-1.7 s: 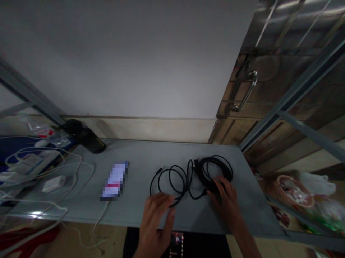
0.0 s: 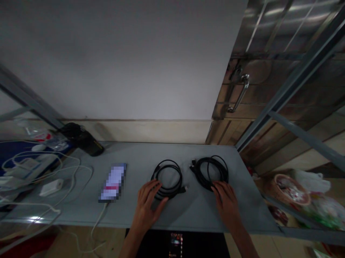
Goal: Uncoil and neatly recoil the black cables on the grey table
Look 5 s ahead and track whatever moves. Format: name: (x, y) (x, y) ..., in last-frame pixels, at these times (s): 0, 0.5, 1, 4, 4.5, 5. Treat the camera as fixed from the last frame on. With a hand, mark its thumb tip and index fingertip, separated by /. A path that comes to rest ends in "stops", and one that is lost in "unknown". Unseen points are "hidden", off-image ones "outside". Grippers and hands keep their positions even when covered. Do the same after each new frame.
black cable: (211, 175) (244, 177) (211, 197) (183, 197) (186, 201) (197, 190)
left hand: (164, 196)/(163, 186) (161, 201)/(160, 193) (189, 226)/(194, 210) unknown
right hand: (214, 189)/(211, 184) (249, 184)/(244, 183) (210, 226)/(206, 208) (174, 224)/(171, 210) (212, 179)/(209, 181) (247, 164)/(239, 163)

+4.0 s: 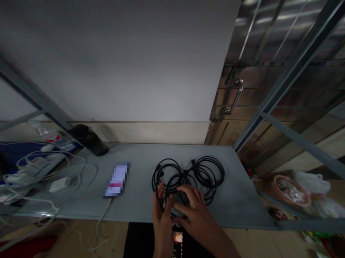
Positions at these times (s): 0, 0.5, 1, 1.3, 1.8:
black cable: (182, 192) (185, 195) (195, 184) (194, 183) (191, 177)
right hand: (174, 216)/(171, 203) (210, 175)/(207, 178) (240, 159)/(234, 160) (242, 155)/(237, 157) (241, 156)/(237, 159)

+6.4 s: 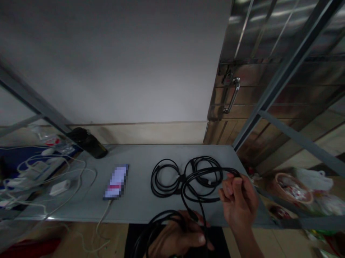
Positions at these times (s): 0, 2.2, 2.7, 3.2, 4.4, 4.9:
black cable: (190, 203) (142, 230) (172, 210) (172, 210) (184, 197) (176, 199)
left hand: (208, 240)/(209, 229) (166, 229)/(177, 242) (140, 206)/(143, 207) unknown
right hand: (237, 178)/(228, 178) (175, 208)/(177, 214) (232, 190)/(234, 205) (245, 194)/(242, 199) (243, 196)/(239, 201) (189, 211)/(182, 206)

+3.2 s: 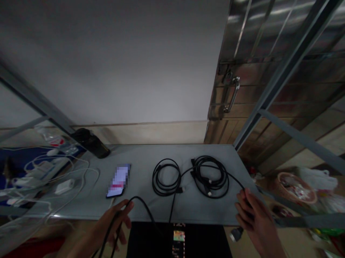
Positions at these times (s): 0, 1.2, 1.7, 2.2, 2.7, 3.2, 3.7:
black cable: (172, 208) (184, 195) (176, 197) (181, 201) (198, 195) (194, 203) (172, 201)
right hand: (245, 191)/(242, 197) (243, 194)/(239, 199) (189, 209)/(183, 205) (173, 229)/(175, 233) (209, 189)/(209, 207) (211, 186)/(204, 201) (192, 205)/(190, 210)

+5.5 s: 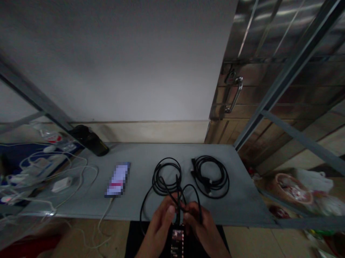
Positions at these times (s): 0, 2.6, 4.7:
black cable: (171, 202) (182, 206) (190, 195)
left hand: (173, 207)/(177, 195) (84, 199)/(86, 207) (185, 235)/(199, 227)
right hand: (184, 214)/(184, 216) (299, 209)/(292, 214) (207, 200)/(200, 212)

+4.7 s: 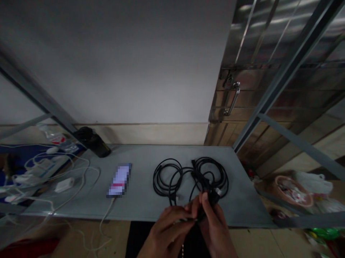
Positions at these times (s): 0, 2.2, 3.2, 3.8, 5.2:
black cable: (190, 193) (177, 198) (176, 195) (168, 173) (170, 173)
right hand: (206, 197)/(200, 209) (198, 195)/(194, 203) (193, 189)/(192, 201) (178, 165)/(179, 169) (179, 178)/(183, 165)

